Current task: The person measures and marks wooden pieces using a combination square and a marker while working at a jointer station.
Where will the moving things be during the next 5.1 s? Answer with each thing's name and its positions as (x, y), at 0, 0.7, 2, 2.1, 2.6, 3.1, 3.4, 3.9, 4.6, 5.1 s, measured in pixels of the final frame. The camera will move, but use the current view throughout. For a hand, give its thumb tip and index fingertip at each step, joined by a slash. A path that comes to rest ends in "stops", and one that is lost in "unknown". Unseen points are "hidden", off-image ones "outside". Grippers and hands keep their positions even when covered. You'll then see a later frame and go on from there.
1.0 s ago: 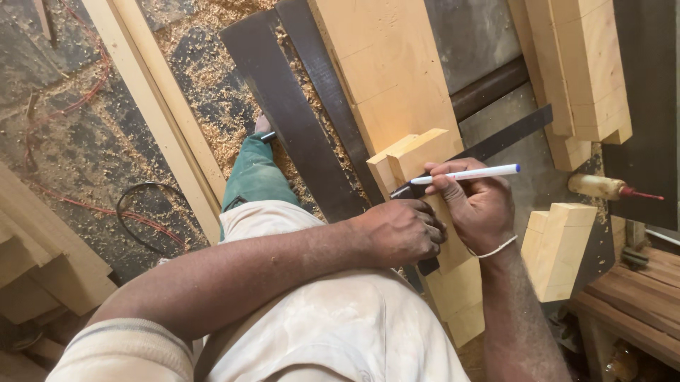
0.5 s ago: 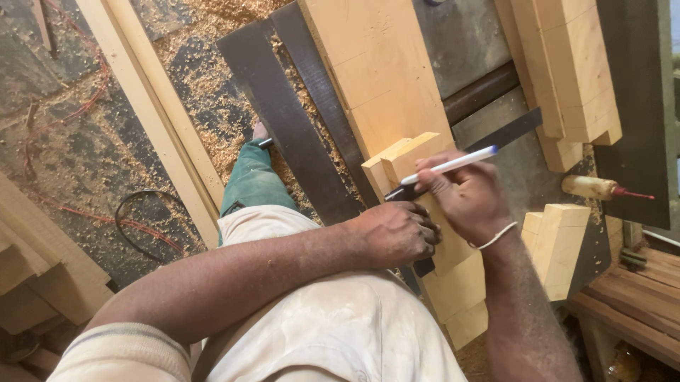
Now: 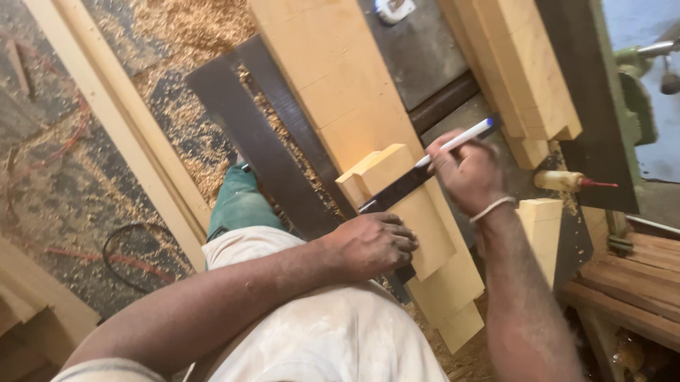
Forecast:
white marker pen with blue end: (455, 142) (493, 259) (437, 299) (444, 308) (458, 285) (424, 295) (474, 254) (479, 329) outside (451, 352)
dark metal try square: (409, 184) (423, 191) (440, 239) (441, 239) (441, 237) (440, 241) (436, 234) (527, 315) outside (505, 328)
short pale wooden block: (409, 207) (409, 207) (409, 207) (409, 207) (409, 207) (409, 207) (409, 207) (409, 207) (438, 245) (403, 222)
left hand: (395, 263)/(401, 259) (397, 292)/(422, 267) (363, 249)/(387, 232) (362, 248)/(387, 233) (361, 244)/(387, 230) (362, 248)/(388, 235) (357, 244)/(381, 228) (425, 316)/(457, 290) (410, 282)/(498, 229) (379, 198)/(415, 126)
right hand: (433, 147)/(434, 150) (470, 239)/(472, 236) (433, 283)/(447, 279) (446, 292)/(454, 282) (457, 273)/(463, 265) (419, 286)/(410, 285) (473, 245)/(467, 240) (459, 341)/(465, 304) outside/(478, 380) (424, 333)/(444, 323)

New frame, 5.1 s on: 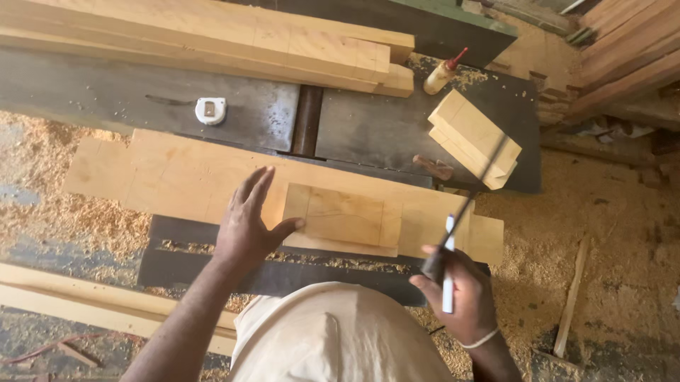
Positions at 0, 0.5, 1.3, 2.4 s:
white marker pen with blue end: (448, 265) (446, 263) (456, 225) (455, 229)
dark metal try square: (463, 210) (428, 213) (407, 180) (396, 208)
short pale wooden block: (342, 218) (333, 221) (356, 229) (496, 127)
short pale wooden block: (340, 247) (340, 247) (340, 247) (301, 216)
left hand: (301, 225)/(267, 166) (294, 246)/(289, 182) (318, 278)/(286, 219) (317, 250)/(320, 188)
right hand: (414, 274)/(427, 251) (432, 275)/(433, 254) (433, 271)/(435, 216) (454, 235)/(450, 236)

